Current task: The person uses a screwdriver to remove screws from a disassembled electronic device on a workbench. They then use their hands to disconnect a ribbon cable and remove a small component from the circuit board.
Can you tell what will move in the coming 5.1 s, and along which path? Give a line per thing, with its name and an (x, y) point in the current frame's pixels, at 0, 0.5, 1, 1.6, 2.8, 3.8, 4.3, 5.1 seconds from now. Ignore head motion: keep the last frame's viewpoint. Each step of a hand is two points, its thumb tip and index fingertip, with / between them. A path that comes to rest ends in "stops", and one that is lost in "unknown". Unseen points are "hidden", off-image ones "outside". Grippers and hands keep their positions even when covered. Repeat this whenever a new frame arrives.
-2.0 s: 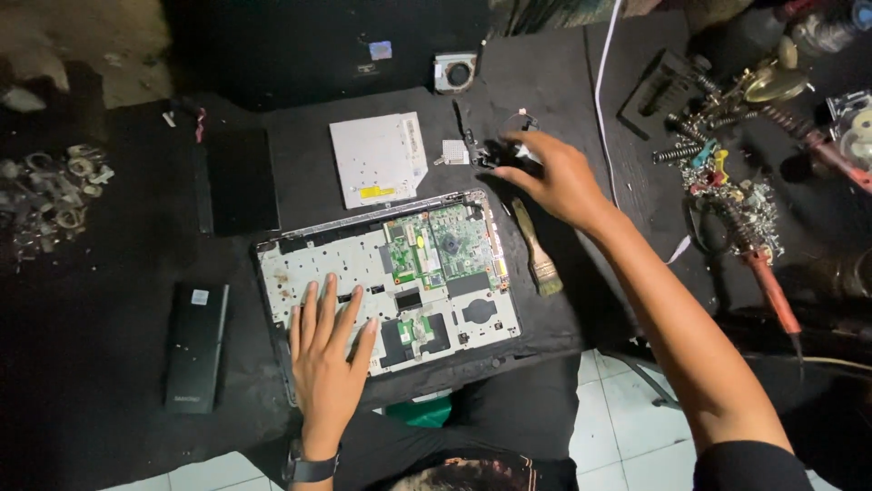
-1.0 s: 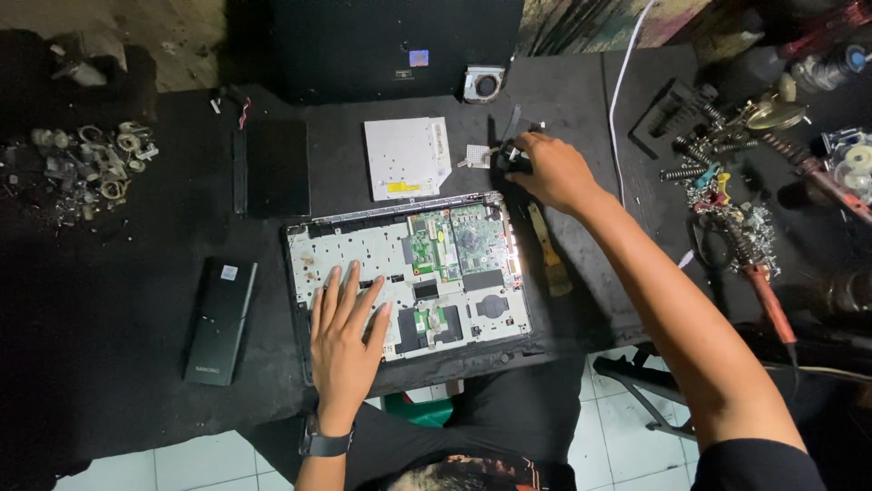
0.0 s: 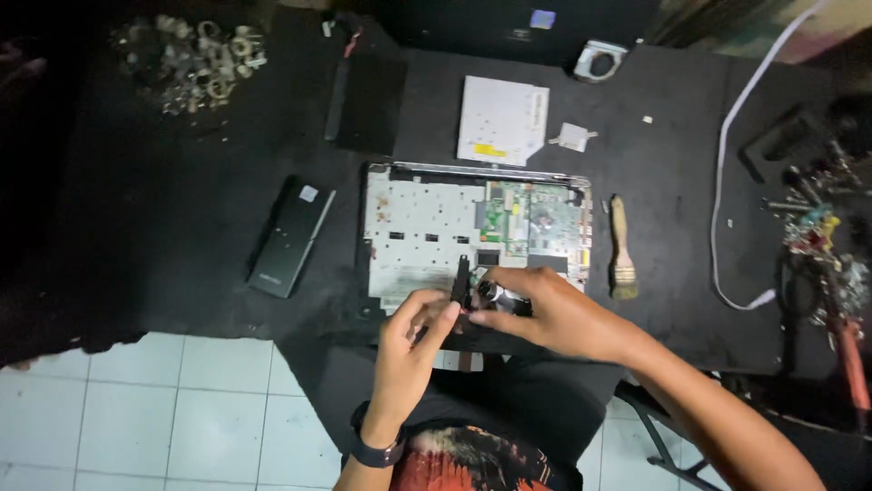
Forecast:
black and white screwdriver: (501, 296) (477, 285) (468, 286) (455, 321) (624, 354) (602, 377) (605, 361) (611, 334)
long black laptop speaker: (461, 285) (363, 268) stops
small black laptop speaker with wire: hidden hidden hidden hidden (580, 339) (567, 342) (581, 333) (592, 320)
left hand: (452, 311)/(456, 304) (360, 294)/(357, 278) (366, 289)/(359, 279) (365, 291)/(353, 276) (508, 328)/(508, 327) (546, 326)/(547, 329) (579, 314)/(575, 312) (581, 306)/(579, 313)
right hand: (483, 327)/(484, 308) (436, 337)/(434, 306) (446, 332)/(436, 314) (442, 347)/(432, 303) (580, 335)/(594, 315) (568, 357)/(564, 341) (582, 335)/(583, 329) (590, 318)/(593, 310)

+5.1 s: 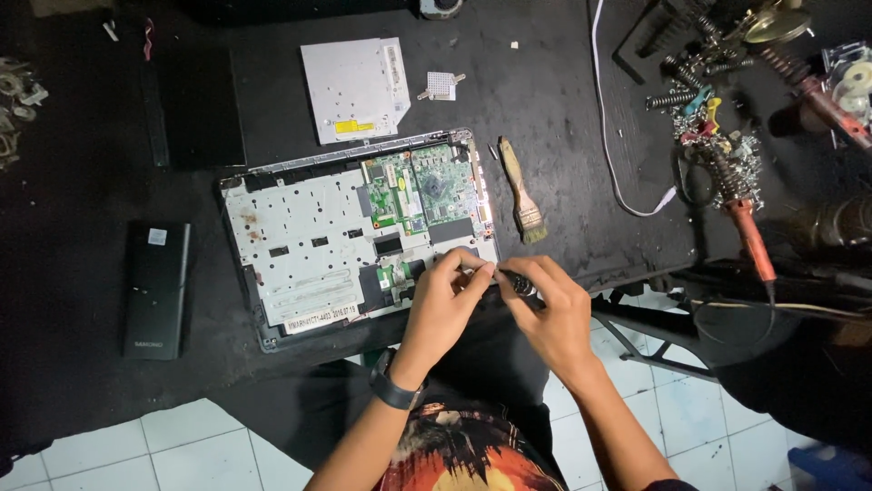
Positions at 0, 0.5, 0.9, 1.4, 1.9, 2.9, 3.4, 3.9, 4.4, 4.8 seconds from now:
black and white screwdriver: (522, 286) (517, 249) (500, 249) (499, 248) (496, 249) (545, 251) (529, 266) (518, 264) (538, 272) (612, 249)
small black laptop speaker with wire: (501, 277) (491, 259) (487, 260) (488, 261) (487, 260) (501, 257) (490, 259) stops
left hand: (487, 266)/(488, 273) (478, 252)/(475, 254) (472, 254)/(465, 262) (473, 253)/(468, 258) (474, 255)/(470, 255) (466, 257)/(474, 249) (475, 284)/(471, 245) (473, 281)/(470, 242) (463, 257)/(464, 242) (454, 248)/(461, 238)
right hand: (499, 275)/(499, 267) (497, 253)/(493, 242) (491, 258)/(490, 245) (496, 253)/(488, 241) (496, 255)/(485, 235) (516, 257)/(512, 237) (502, 263)/(501, 241) (496, 260)/(502, 248) (535, 268)/(536, 233) (630, 238)/(624, 222)

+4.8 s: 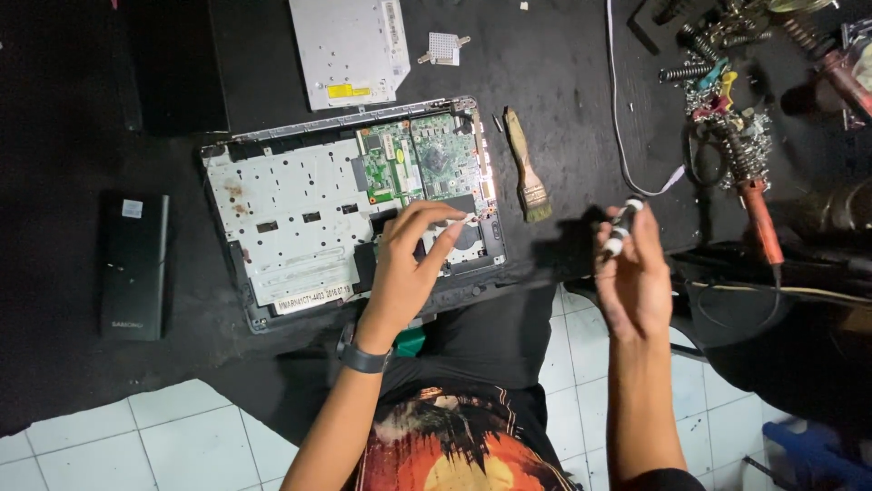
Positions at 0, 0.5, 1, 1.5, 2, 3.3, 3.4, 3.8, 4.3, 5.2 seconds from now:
black and white screwdriver: (620, 230) (627, 224) (585, 214) (565, 161) outside (582, 139) (576, 179) (565, 188) (561, 189) (560, 209)
left hand: (458, 228)/(466, 217) (410, 330)/(417, 316) (282, 393)/(233, 396) (273, 388)/(231, 396) (279, 386)/(234, 398) unknown
right hand: (639, 220)/(633, 203) (624, 229)/(653, 211) (583, 211)/(619, 181) (546, 173)/(602, 132) (360, 1)/outside (564, 144)/(631, 120) (560, 183)/(618, 161) (543, 193)/(602, 171) (542, 192)/(600, 172) (533, 212)/(596, 208)

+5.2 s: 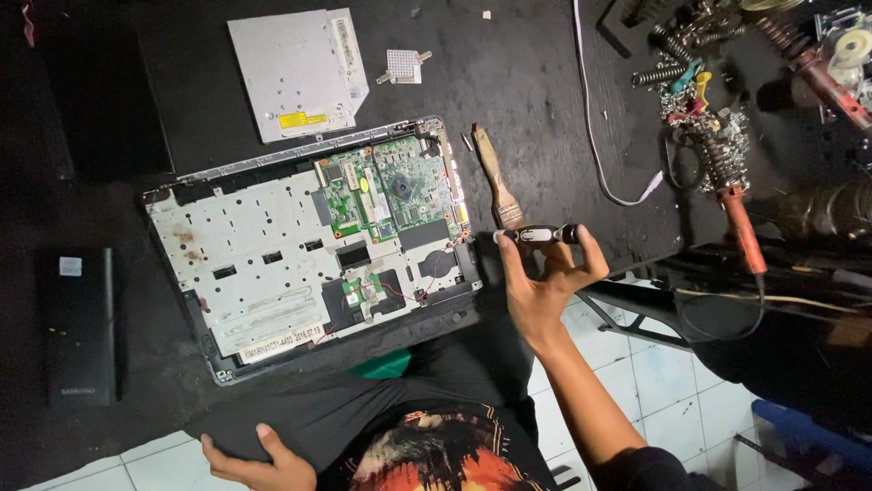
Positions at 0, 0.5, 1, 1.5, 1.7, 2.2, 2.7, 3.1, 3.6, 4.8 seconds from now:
black and white screwdriver: (534, 236) (545, 233) (533, 237) (539, 237) (538, 236) (538, 236) (541, 238) (533, 246) (523, 244) (505, 247)
right hand: (507, 237)/(570, 236) (518, 239)/(588, 226) (521, 236)/(574, 211) (522, 238)/(567, 212) (520, 237)/(567, 213) (521, 237)/(568, 213) (523, 238)/(571, 216) (513, 247)/(564, 230) (498, 245)/(554, 245) (494, 252)/(535, 248)

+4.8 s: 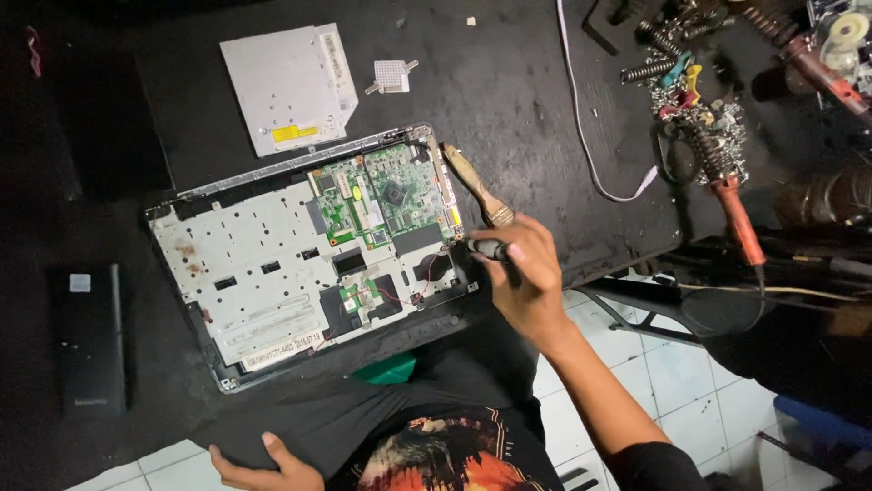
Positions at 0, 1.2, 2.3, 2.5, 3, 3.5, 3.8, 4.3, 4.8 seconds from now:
black and white screwdriver: (489, 248) (482, 242) (487, 242) (492, 242) (494, 239) (483, 240) (484, 236) (481, 240) (408, 56)
right hand: (481, 254)/(515, 249) (478, 252)/(504, 237) (482, 253)/(515, 237) (491, 249)/(517, 242) (479, 255)/(519, 232) (483, 253)/(501, 237) (477, 252)/(508, 227) (476, 256)/(509, 234) (366, 90)/(439, 14)

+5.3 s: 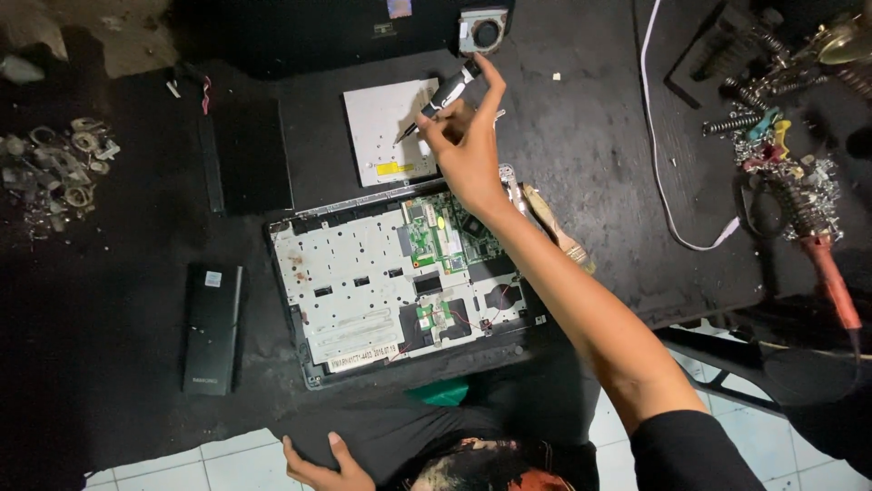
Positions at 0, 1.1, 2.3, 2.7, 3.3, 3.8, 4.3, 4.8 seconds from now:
black and white screwdriver: (444, 95) (631, 256) (696, 402) (681, 420) (649, 423) (535, 383) (427, 338) (402, 372)
left hand: (328, 432)/(288, 440) (336, 445)/(356, 434) (558, 393)/(561, 394) (556, 397)/(559, 391) (533, 393)/(538, 384) (438, 402)/(432, 375) (368, 368)/(352, 336) (372, 366)/(357, 335)
right hand: (423, 116)/(474, 58) (568, 280)/(699, 230) (630, 409)/(771, 408) (616, 422)/(698, 409) (586, 401)/(586, 394) (500, 386)/(570, 373) (422, 354)/(446, 319) (401, 376)/(396, 376)

